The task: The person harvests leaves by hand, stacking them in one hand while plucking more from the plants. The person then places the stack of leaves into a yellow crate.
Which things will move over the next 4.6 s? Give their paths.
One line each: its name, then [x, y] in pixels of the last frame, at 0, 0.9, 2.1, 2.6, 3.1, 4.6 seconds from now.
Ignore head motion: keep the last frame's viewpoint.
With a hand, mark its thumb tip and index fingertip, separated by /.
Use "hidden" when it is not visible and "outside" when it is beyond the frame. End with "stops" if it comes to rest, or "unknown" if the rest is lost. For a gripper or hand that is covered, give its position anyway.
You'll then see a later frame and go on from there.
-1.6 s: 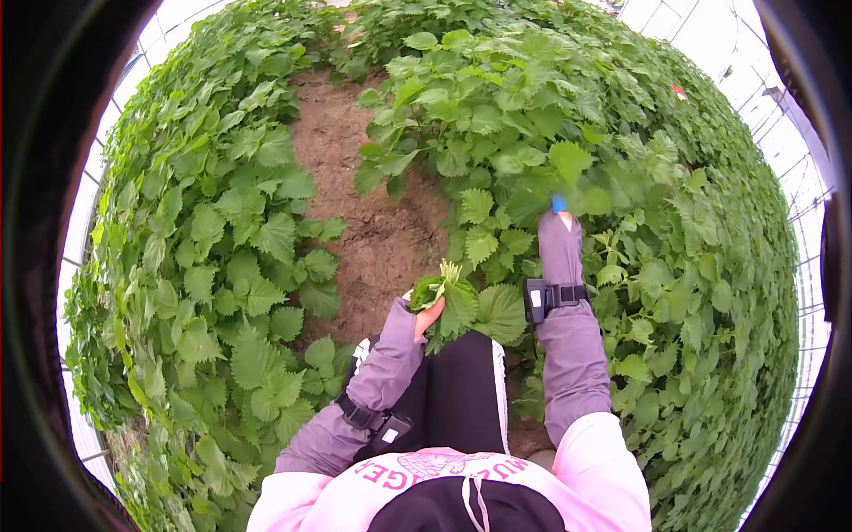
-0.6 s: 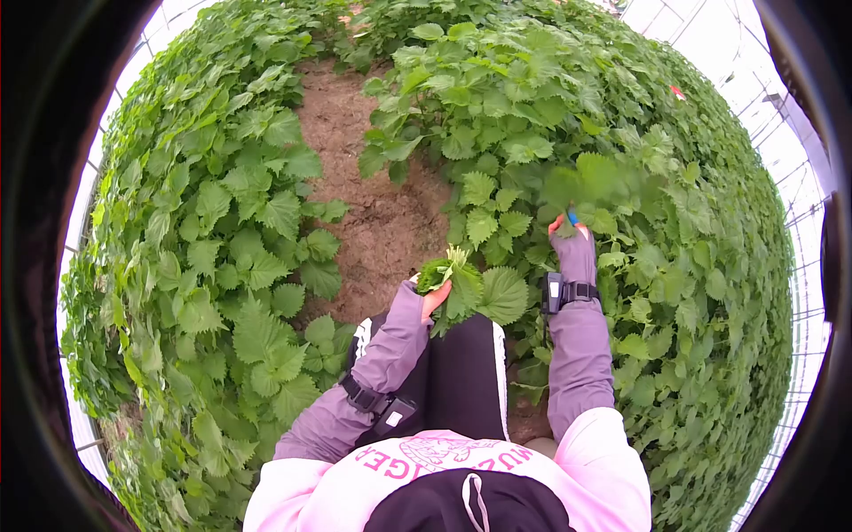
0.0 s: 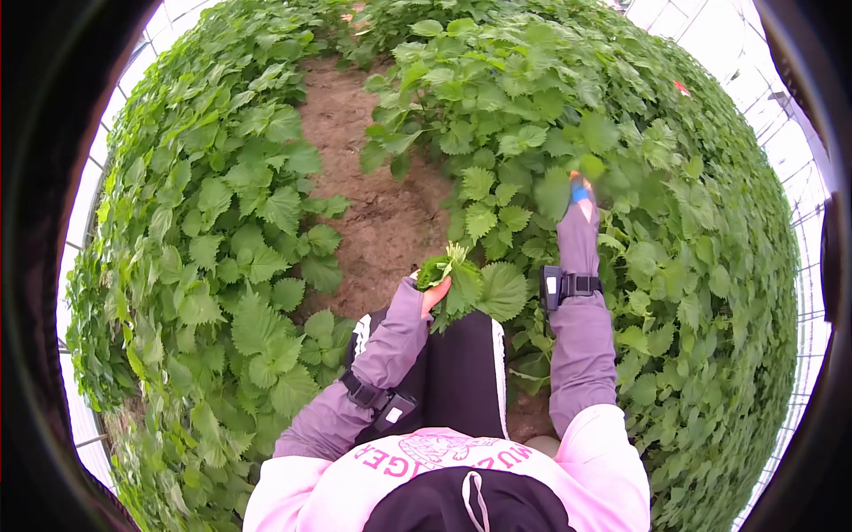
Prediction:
stack of green leaves: [453, 279] [447, 282] [461, 260] [442, 288] [479, 323] [497, 327]
green leaf: [555, 194] [464, 291] hidden hidden hidden hidden
green leaf: hidden hidden hidden [503, 247] [524, 306] hidden
left hand: [449, 276]/[450, 269] [443, 274]/[453, 267] [454, 256]/[461, 255] [442, 294]/[461, 266] [463, 320]/[484, 315] [492, 322]/[489, 308]
right hand: [575, 185]/[570, 180] [460, 250]/[460, 242] [582, 139]/[572, 143] [542, 259]/[536, 254] [537, 333]/[535, 314] [668, 220]/[661, 212]

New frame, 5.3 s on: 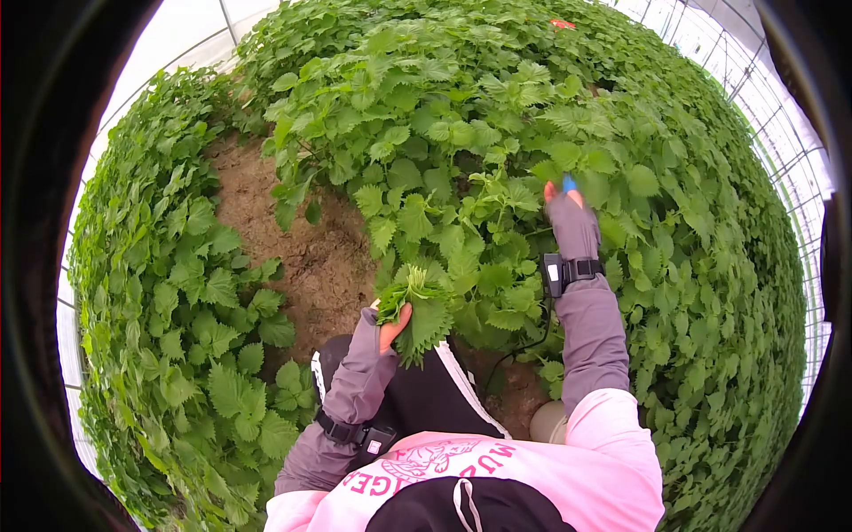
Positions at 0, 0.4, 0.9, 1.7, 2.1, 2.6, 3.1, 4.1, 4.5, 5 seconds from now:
stack of green leaves: [417, 311] [421, 315] [412, 307] [414, 312] [414, 303] [419, 303] [422, 308] [397, 327] [406, 329] [417, 319]
green leaf: hidden hidden hidden hidden hidden hidden hidden [430, 291] [400, 361] hidden
left hand: [407, 304]/[408, 298] [415, 312]/[412, 302] [409, 306]/[407, 296] [404, 312]/[401, 300] [406, 305]/[405, 295] [412, 303]/[410, 295] [414, 309]/[415, 301] [385, 327]/[386, 308] [386, 331]/[388, 312] [411, 319]/[409, 305]
right hand: [559, 195]/[555, 184] [564, 191]/[563, 203] [455, 261]/[445, 265] [480, 200]/[470, 197] [588, 184]/[589, 173] [576, 185]/[581, 177] [584, 198]/[582, 196] [458, 288]/[451, 276] [403, 336]/[408, 322] [526, 258]/[520, 248]

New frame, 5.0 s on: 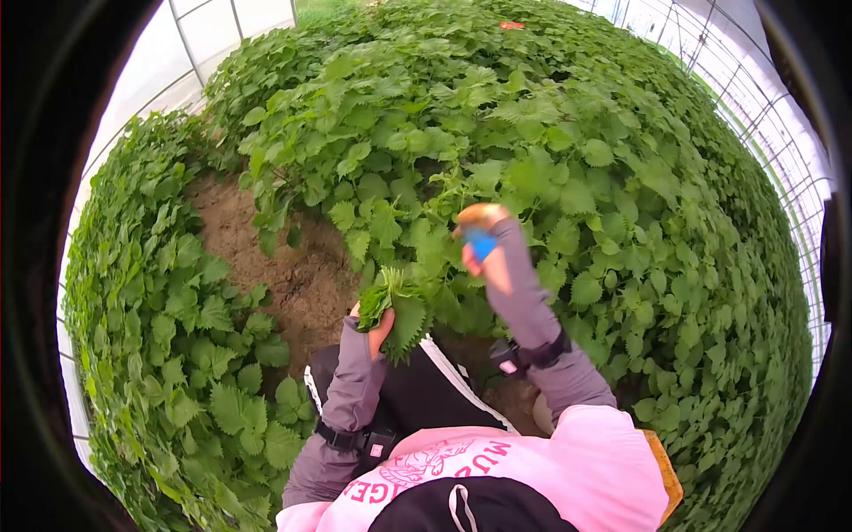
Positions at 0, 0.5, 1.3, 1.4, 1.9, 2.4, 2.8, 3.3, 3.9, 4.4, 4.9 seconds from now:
stack of green leaves: [395, 310] [405, 297] [433, 291] [433, 292] [425, 295] [425, 290] [409, 282] [400, 302] [418, 297] [415, 293] [418, 286]
left hand: [390, 310]/[386, 298] [399, 293]/[395, 284] [426, 288]/[424, 282] [426, 289]/[424, 282] [419, 289]/[418, 284] [418, 285]/[415, 278] [416, 281]/[414, 271] [397, 294]/[402, 288] [405, 294]/[407, 289] [400, 287]/[403, 286] [409, 280]/[407, 277]
right hand: [478, 232]/[471, 224] [576, 147]/[571, 143] [549, 163]/[546, 169] [547, 159]/[541, 174] [576, 160]/[570, 153] [568, 143]/[559, 142] [435, 242]/[425, 246] [397, 276]/[394, 270] [578, 169]/[579, 167] [576, 109]/[588, 98] [499, 123]/[495, 123]

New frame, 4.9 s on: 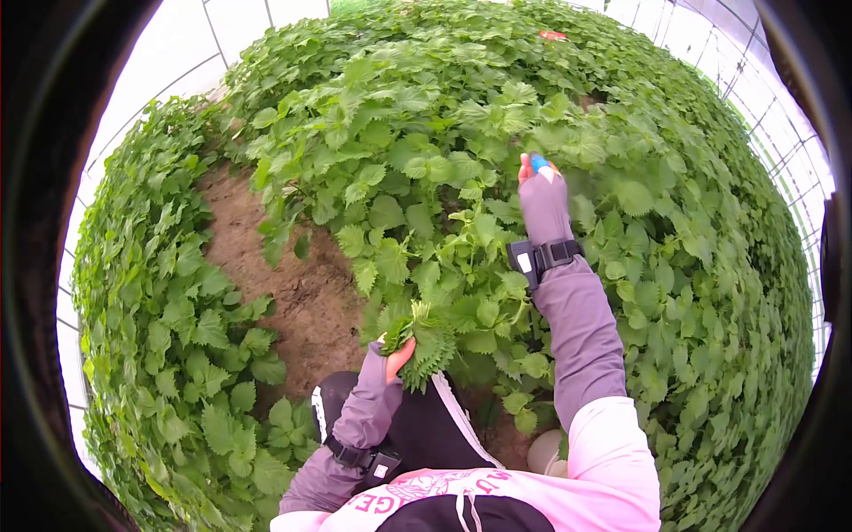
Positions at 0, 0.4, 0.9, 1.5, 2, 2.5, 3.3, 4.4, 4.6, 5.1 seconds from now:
stack of green leaves: [422, 342] [411, 337] [390, 333] [382, 336] [359, 335] [353, 354] [236, 528] outside [243, 515] [267, 519]
green leaf: hidden hidden hidden hidden [392, 207] [315, 390] hidden hidden hidden hidden
large green leaf: hidden hidden hidden hidden hidden hidden hidden [270, 478] [270, 483] outside
left hand: [413, 336]/[411, 330] [400, 334]/[401, 329] [380, 332]/[381, 325] [373, 336]/[375, 329] [349, 334]/[349, 324] [332, 355]/[340, 342] outside/[227, 524] outside [241, 528]/[238, 516] [258, 520]/[252, 510]
right hand: [537, 159]/[531, 157] [488, 126]/[480, 124] [477, 139]/[473, 139] [508, 146]/[503, 147] [409, 170]/[397, 174] [296, 358]/[296, 356] [270, 451]/[257, 432] [257, 463]/[262, 459] [251, 467]/[256, 462] [232, 527]/[235, 525]

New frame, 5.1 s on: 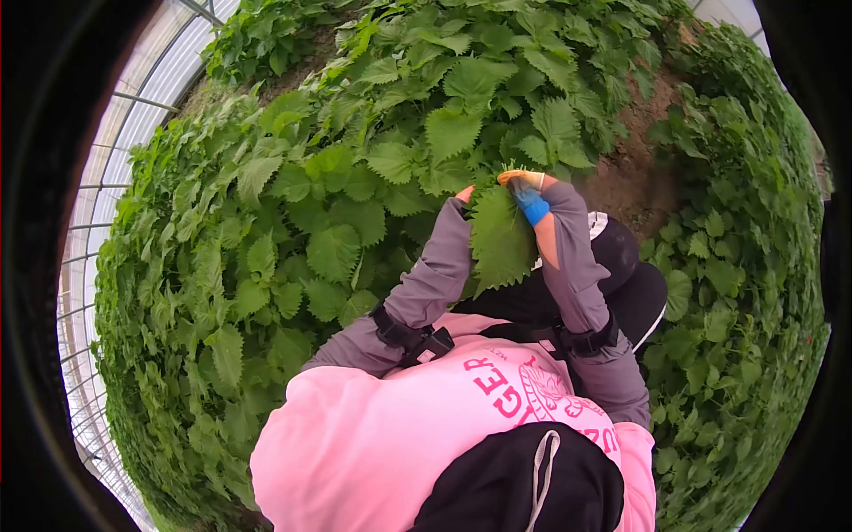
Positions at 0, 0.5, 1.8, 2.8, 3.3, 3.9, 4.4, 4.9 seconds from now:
stack of green leaves: [498, 217] [499, 205] [503, 201] [531, 197] [496, 203] [500, 188] [491, 166] [492, 164]
left hand: [488, 204]/[498, 192] [499, 199]/[503, 189] [478, 209]/[497, 191] [512, 184]/[512, 180] [492, 200]/[484, 174] [500, 183]/[494, 160] [488, 162]/[488, 151] [488, 156]/[487, 146]
right hand: [520, 185]/[507, 183] [541, 178]/[530, 171] [579, 220]/[576, 209] [543, 176]/[550, 172] [512, 178]/[519, 162] [568, 112]/[567, 88] [554, 64]/[543, 64] [527, 78]/[529, 90]

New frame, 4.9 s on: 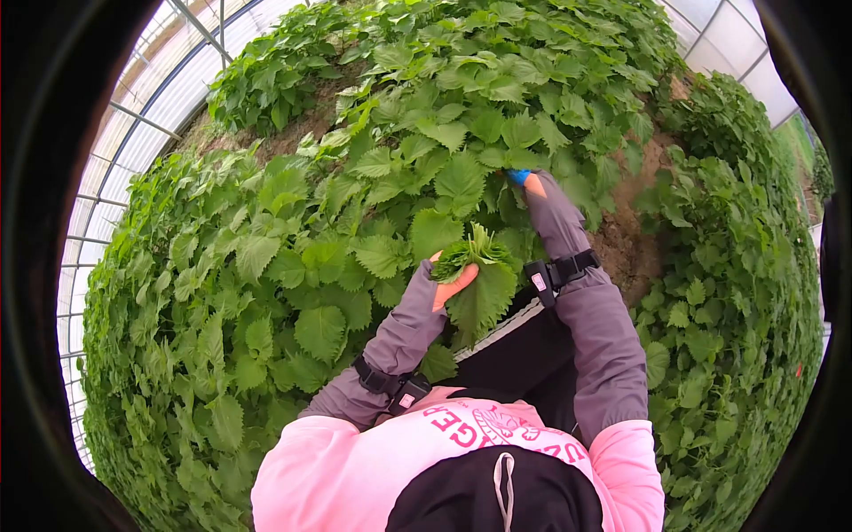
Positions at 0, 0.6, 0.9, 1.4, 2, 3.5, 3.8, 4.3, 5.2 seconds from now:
stack of green leaves: [478, 273] [485, 274] [487, 273] [484, 268] [490, 255] [481, 252] [484, 246] [496, 244] [557, 221]
large green leaf: hidden [546, 206] [548, 230] hidden hidden hidden hidden hidden hidden
left hand: [475, 266]/[474, 254] [476, 267]/[477, 251] [480, 261]/[483, 250] [474, 257]/[476, 247] [481, 247]/[478, 235] [464, 238]/[466, 240] [463, 232]/[463, 238] [467, 238]/[473, 239] [551, 205]/[550, 203]
right hand: [519, 177]/[520, 186] [567, 169]/[560, 173] [573, 192]/[567, 200] [617, 201]/[618, 177] [558, 188]/[555, 183] [491, 225]/[483, 218] [500, 236]/[497, 210] [498, 235]/[514, 207] [599, 159]/[591, 159]

